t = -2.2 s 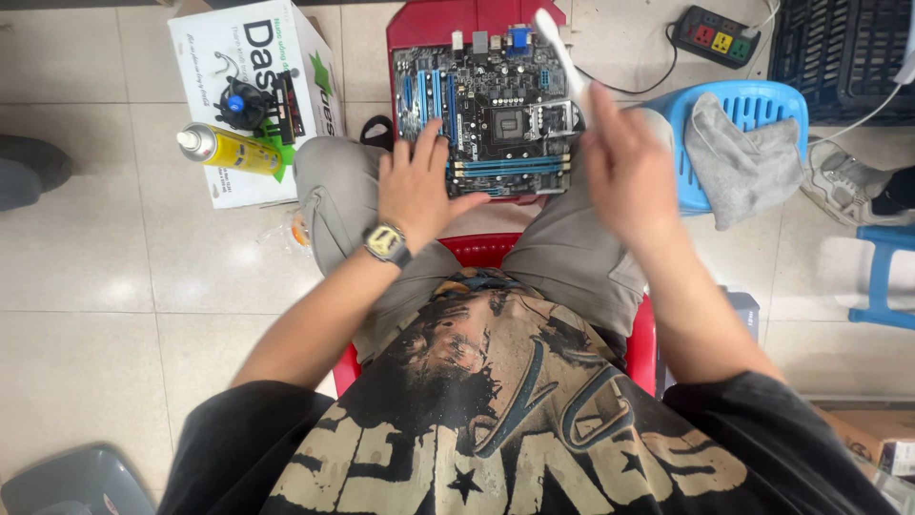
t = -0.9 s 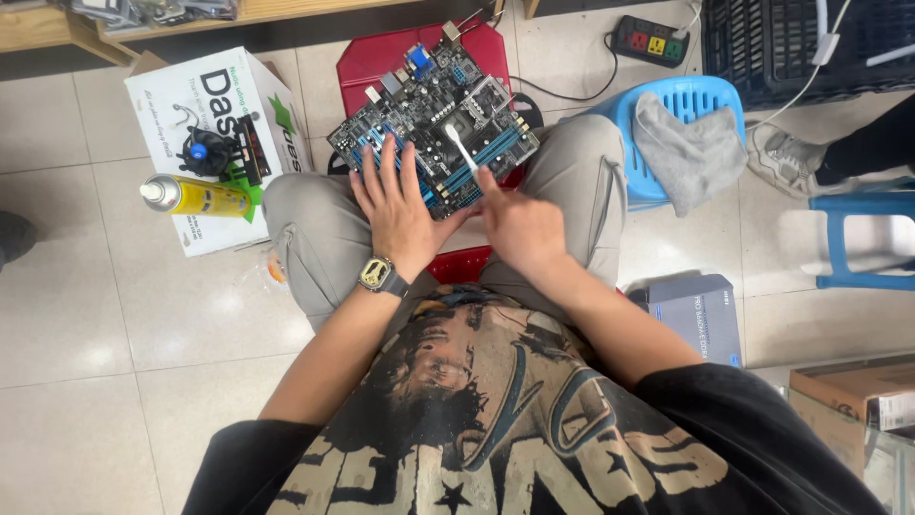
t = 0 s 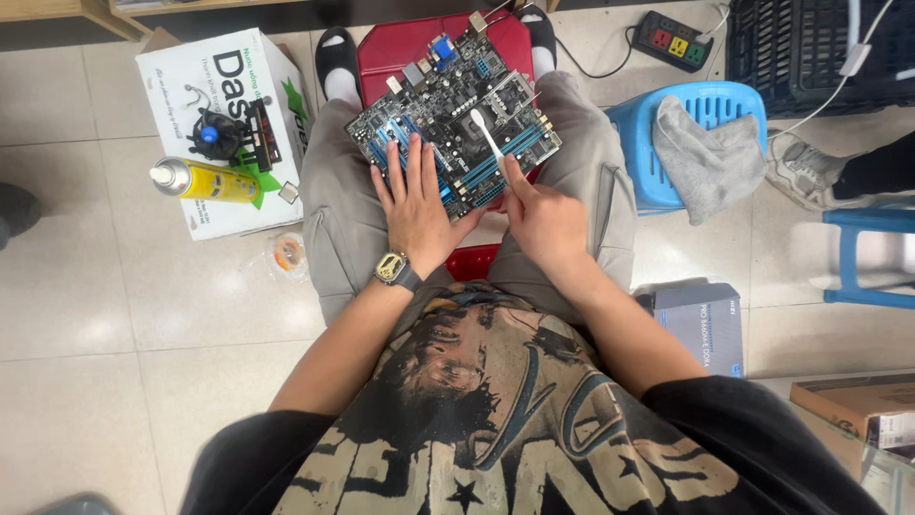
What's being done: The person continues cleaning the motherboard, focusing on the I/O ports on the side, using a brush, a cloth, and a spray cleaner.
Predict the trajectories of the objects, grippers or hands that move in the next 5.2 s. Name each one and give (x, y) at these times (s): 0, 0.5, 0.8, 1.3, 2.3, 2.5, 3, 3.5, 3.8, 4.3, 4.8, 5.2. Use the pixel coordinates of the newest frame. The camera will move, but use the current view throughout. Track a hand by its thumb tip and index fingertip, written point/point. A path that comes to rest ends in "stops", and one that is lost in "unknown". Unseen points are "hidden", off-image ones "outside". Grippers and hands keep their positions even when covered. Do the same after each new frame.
left hand: (482, 214)/(428, 147) (483, 214)/(431, 145) (482, 215)/(429, 147) (481, 213)/(428, 147) (477, 213)/(426, 148) (478, 212)/(427, 147) (477, 212)/(428, 148) (477, 211)/(427, 148) (478, 211)/(428, 148) (477, 212)/(430, 149) (457, 219)/(429, 141) (456, 219)/(426, 141)
right hand: (509, 196)/(504, 161) (512, 207)/(504, 174) (514, 205)/(506, 172) (513, 208)/(503, 178) (516, 196)/(512, 162) (494, 200)/(493, 165) (515, 190)/(510, 159) (513, 197)/(504, 168) (512, 198)/(506, 171) (516, 197)/(512, 172) (532, 187)/(525, 168) (523, 197)/(515, 175)

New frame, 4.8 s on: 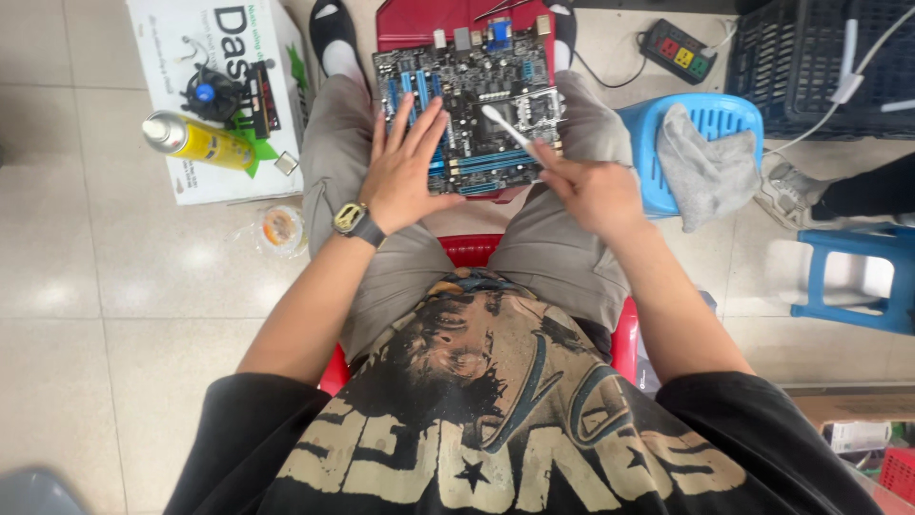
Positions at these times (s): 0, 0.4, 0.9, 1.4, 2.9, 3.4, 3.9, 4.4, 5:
white toothbrush: (526, 143) (515, 144) (521, 155) (524, 158) (570, 135) (569, 130) (562, 132) (545, 138) (541, 146)
right hand: (547, 175)/(541, 155) (536, 184)/(530, 161) (531, 202)/(526, 164) (530, 204)/(529, 164) (579, 171)/(576, 139) (574, 172)/(573, 137) (570, 176)/(567, 141) (559, 179)/(554, 146) (555, 190)/(546, 155)

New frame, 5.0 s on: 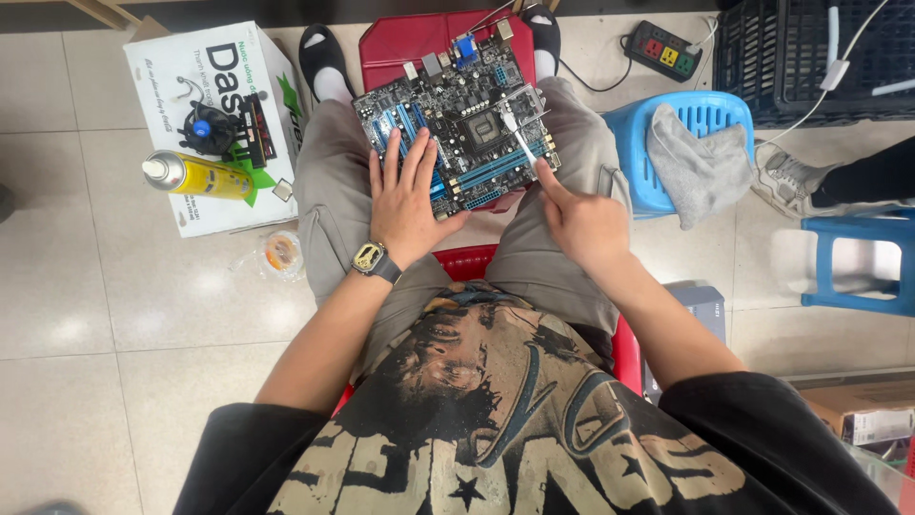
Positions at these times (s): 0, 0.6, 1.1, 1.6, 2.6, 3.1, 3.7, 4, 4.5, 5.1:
white toothbrush: (530, 156) (532, 156) (533, 154) (547, 145) (503, 164) (509, 167) (538, 166) (570, 161) (533, 140) (531, 140)
left hand: (468, 213)/(435, 143) (468, 213)/(435, 143) (514, 192)/(508, 134) (502, 194)/(482, 148) (504, 195)/(482, 150) (506, 194)/(482, 149) (504, 197)/(486, 142) (500, 197)/(482, 140) (500, 197)/(485, 153) (501, 197)/(485, 153)
right hand: (547, 198)/(536, 165) (542, 202)/(534, 169) (544, 193)/(543, 159) (551, 186)/(557, 151) (514, 205)/(511, 172) (527, 180)/(508, 166) (563, 175)/(551, 190) (592, 172)/(565, 178) (547, 182)/(541, 152) (555, 182)/(542, 155)

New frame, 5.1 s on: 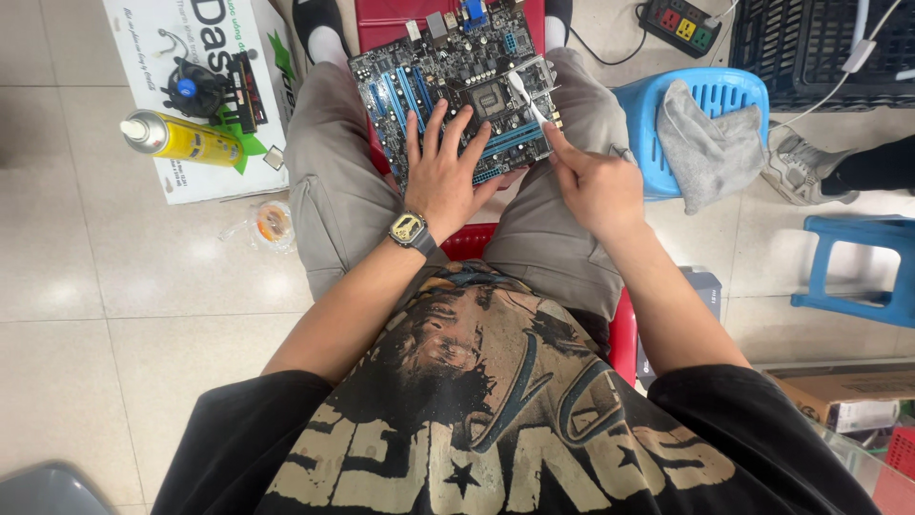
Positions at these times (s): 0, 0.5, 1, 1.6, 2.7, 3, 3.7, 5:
white toothbrush: (538, 114) (533, 117) (551, 124) (553, 108) (598, 100) (542, 118) (541, 128) (534, 126)
right hand: (560, 161)/(548, 131) (554, 161)/(541, 132) (565, 168)/(557, 141) (572, 150)/(567, 126) (600, 144)/(601, 118) (565, 159)/(560, 132) (558, 173)/(547, 143) (549, 175)/(541, 144)

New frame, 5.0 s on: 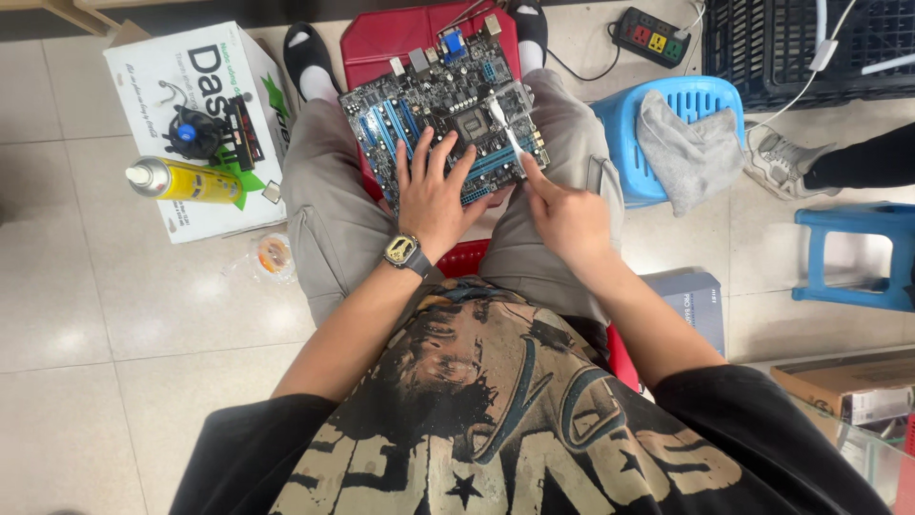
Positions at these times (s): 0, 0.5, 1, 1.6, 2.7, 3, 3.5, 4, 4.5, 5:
white toothbrush: (516, 146) (592, 127) (570, 131) (584, 121) (573, 118) (546, 105) (612, 102) (561, 82) (531, 82) (537, 89)
right hand: (535, 191)/(524, 162) (618, 147)/(611, 130) (590, 132)/(591, 126) (597, 116)/(604, 110) (582, 111)/(596, 103) (552, 105)/(570, 94) (619, 99)/(634, 96) (551, 102)/(566, 115) (532, 109)/(546, 124) (536, 114)/(550, 133)

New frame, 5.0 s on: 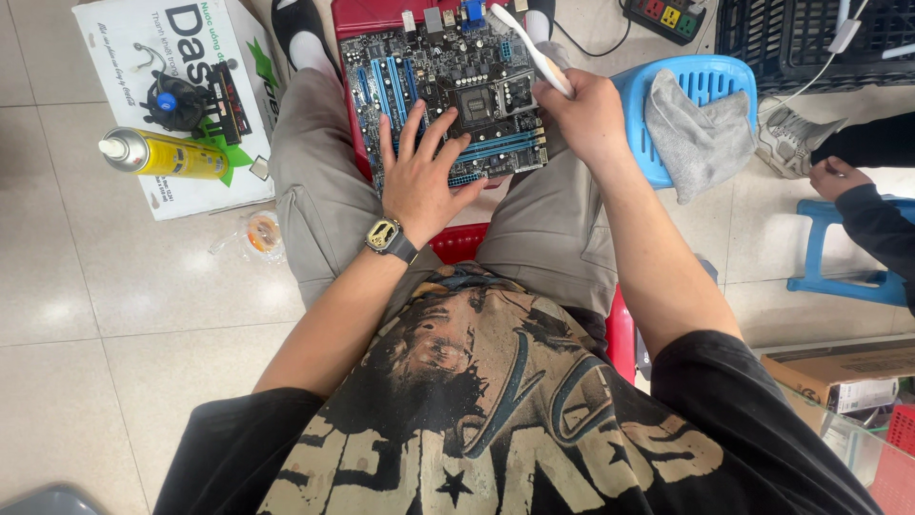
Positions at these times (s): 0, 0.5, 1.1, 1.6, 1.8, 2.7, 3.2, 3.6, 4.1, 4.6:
white toothbrush: (540, 60) (532, 60) (529, 58) (505, 66) (478, 74) (541, 67) (588, 72) (594, 94) (598, 101) (610, 90)
left hand: (485, 178)/(469, 140) (504, 138)/(490, 111) (475, 112)/(451, 104) (464, 115)/(423, 92) (457, 114)/(419, 92) (461, 119)/(446, 105) (522, 130)/(512, 100) (545, 174)/(521, 103) (542, 171)/(512, 108) (542, 172)/(512, 108)
right hand: (538, 88)/(553, 109) (535, 86)/(556, 108) (530, 83)/(553, 105) (504, 89)/(534, 110) (487, 93)/(518, 112) (544, 90)/(570, 109) (577, 83)/(598, 117) (611, 102)/(610, 104) (608, 102)/(626, 98) (621, 96)/(643, 98)

